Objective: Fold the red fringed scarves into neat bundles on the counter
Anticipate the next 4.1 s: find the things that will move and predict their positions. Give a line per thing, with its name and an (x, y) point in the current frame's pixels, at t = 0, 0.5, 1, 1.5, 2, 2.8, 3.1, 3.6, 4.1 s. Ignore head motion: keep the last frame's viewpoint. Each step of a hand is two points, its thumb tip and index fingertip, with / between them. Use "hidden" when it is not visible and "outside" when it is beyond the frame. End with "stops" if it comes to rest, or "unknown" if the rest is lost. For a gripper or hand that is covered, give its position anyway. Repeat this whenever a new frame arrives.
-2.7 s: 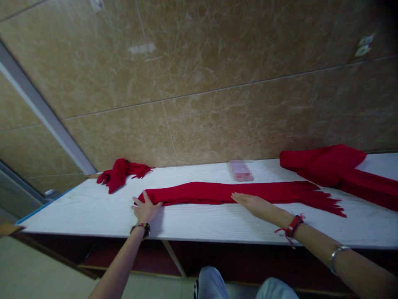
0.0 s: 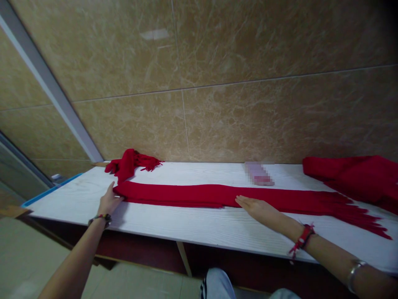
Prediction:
long red fringed scarf: (219, 196) (214, 196) (209, 197) (207, 197) (207, 199) (206, 195) stops
left hand: (124, 194)/(114, 182) (112, 195)/(104, 188) (101, 195)/(102, 191) (111, 196)/(108, 193) (100, 196)/(104, 187) (141, 201)/(149, 194) (161, 201)/(165, 196) (153, 199)/(161, 195) (150, 204)/(158, 199)
right hand: (252, 205)/(236, 200) (239, 205)/(227, 198) (231, 202)/(218, 200) (220, 203)/(207, 199) (220, 205)/(206, 201) (203, 204)/(197, 198) (194, 202)/(188, 199) (195, 200)/(188, 198) (195, 204)/(188, 200)

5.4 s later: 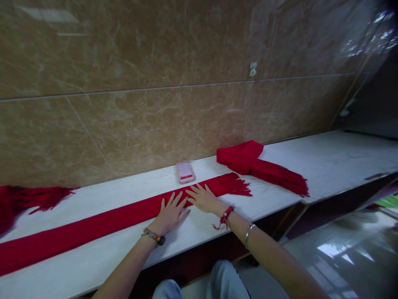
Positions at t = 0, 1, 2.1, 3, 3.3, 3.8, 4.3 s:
long red fringed scarf: (140, 212) (142, 212) (146, 211) stops
left hand: (188, 211)/(188, 199) (186, 204)/(189, 200) (184, 204)/(187, 205) (183, 206)/(186, 206) (186, 207)/(189, 200) (183, 204)/(185, 193) (183, 204)/(174, 192)
right hand: (191, 198)/(188, 189) (203, 199)/(199, 195) (207, 199)/(200, 197) (216, 198)/(206, 196) (218, 198)/(208, 195) (215, 196)/(206, 191) (214, 191)/(211, 182)

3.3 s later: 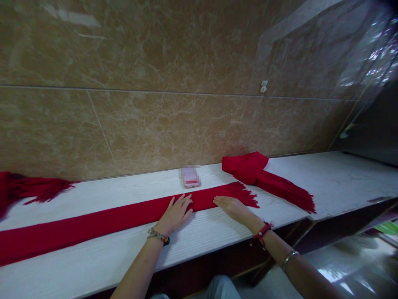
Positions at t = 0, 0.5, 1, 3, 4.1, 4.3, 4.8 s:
long red fringed scarf: (147, 212) (147, 212) (147, 212) (147, 212) (144, 222) stops
left hand: (192, 211)/(194, 205) (188, 208)/(190, 197) (188, 208)/(179, 195) outside outside outside outside
right hand: (224, 205)/(213, 202) (221, 203)/(212, 197) (220, 198)/(217, 189) (38, 264)/(44, 243) (53, 251)/(35, 254) (52, 252)/(35, 254) (52, 254)/(41, 254)

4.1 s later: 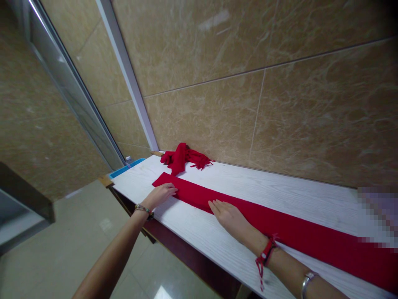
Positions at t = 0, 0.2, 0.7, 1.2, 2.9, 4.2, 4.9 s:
left hand: (174, 193)/(178, 191) (173, 192)/(179, 191) (164, 192)/(170, 188) (183, 190)/(184, 182) unknown
right hand: (220, 210)/(209, 204) (220, 211)/(210, 205) (219, 212)/(211, 206) (212, 218)/(205, 205) outside (255, 224)/(249, 205) (234, 219)/(231, 203)

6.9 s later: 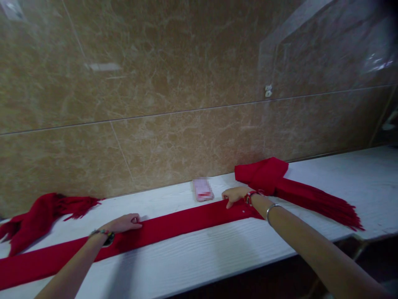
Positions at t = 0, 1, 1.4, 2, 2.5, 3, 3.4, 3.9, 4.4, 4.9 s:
long red fringed scarf: (165, 227) (171, 216) (180, 205) (178, 205) (186, 202) (186, 200) (189, 199) (190, 199) (189, 200) (178, 205)
left hand: (142, 225)/(138, 227) (154, 212)/(153, 214) (174, 198)/(176, 199) (170, 202)/(172, 196) (186, 198)/(186, 190) (213, 205)/(215, 196) (235, 194)/(236, 189) (231, 193)/(235, 192) (230, 198)/(234, 193) (149, 219)/(147, 211)
right hand: (229, 209)/(224, 202) (243, 181)/(244, 181) (252, 164)/(251, 164) (259, 166)/(258, 165) (262, 177)/(252, 163) (280, 168)/(272, 167) (263, 174)/(258, 174) (264, 178)/(258, 178) (263, 180)/(255, 177) (193, 212)/(188, 201)

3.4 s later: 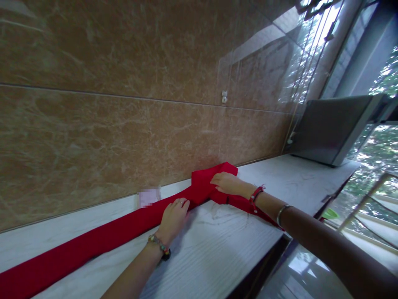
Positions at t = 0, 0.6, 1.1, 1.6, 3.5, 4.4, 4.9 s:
long red fringed scarf: (124, 228) (125, 229) (122, 232) (91, 252) (68, 265) (74, 266) (95, 259)
left hand: (187, 212)/(189, 205) (184, 211)/(189, 208) (182, 218)/(188, 210) (14, 298)/(20, 277) outside outside outside
right hand: (218, 185)/(213, 185) (218, 189)/(213, 189) (217, 191)/(210, 188) (119, 259)/(116, 238) (63, 294)/(79, 261) (138, 234)/(135, 225) (140, 262)/(140, 249)

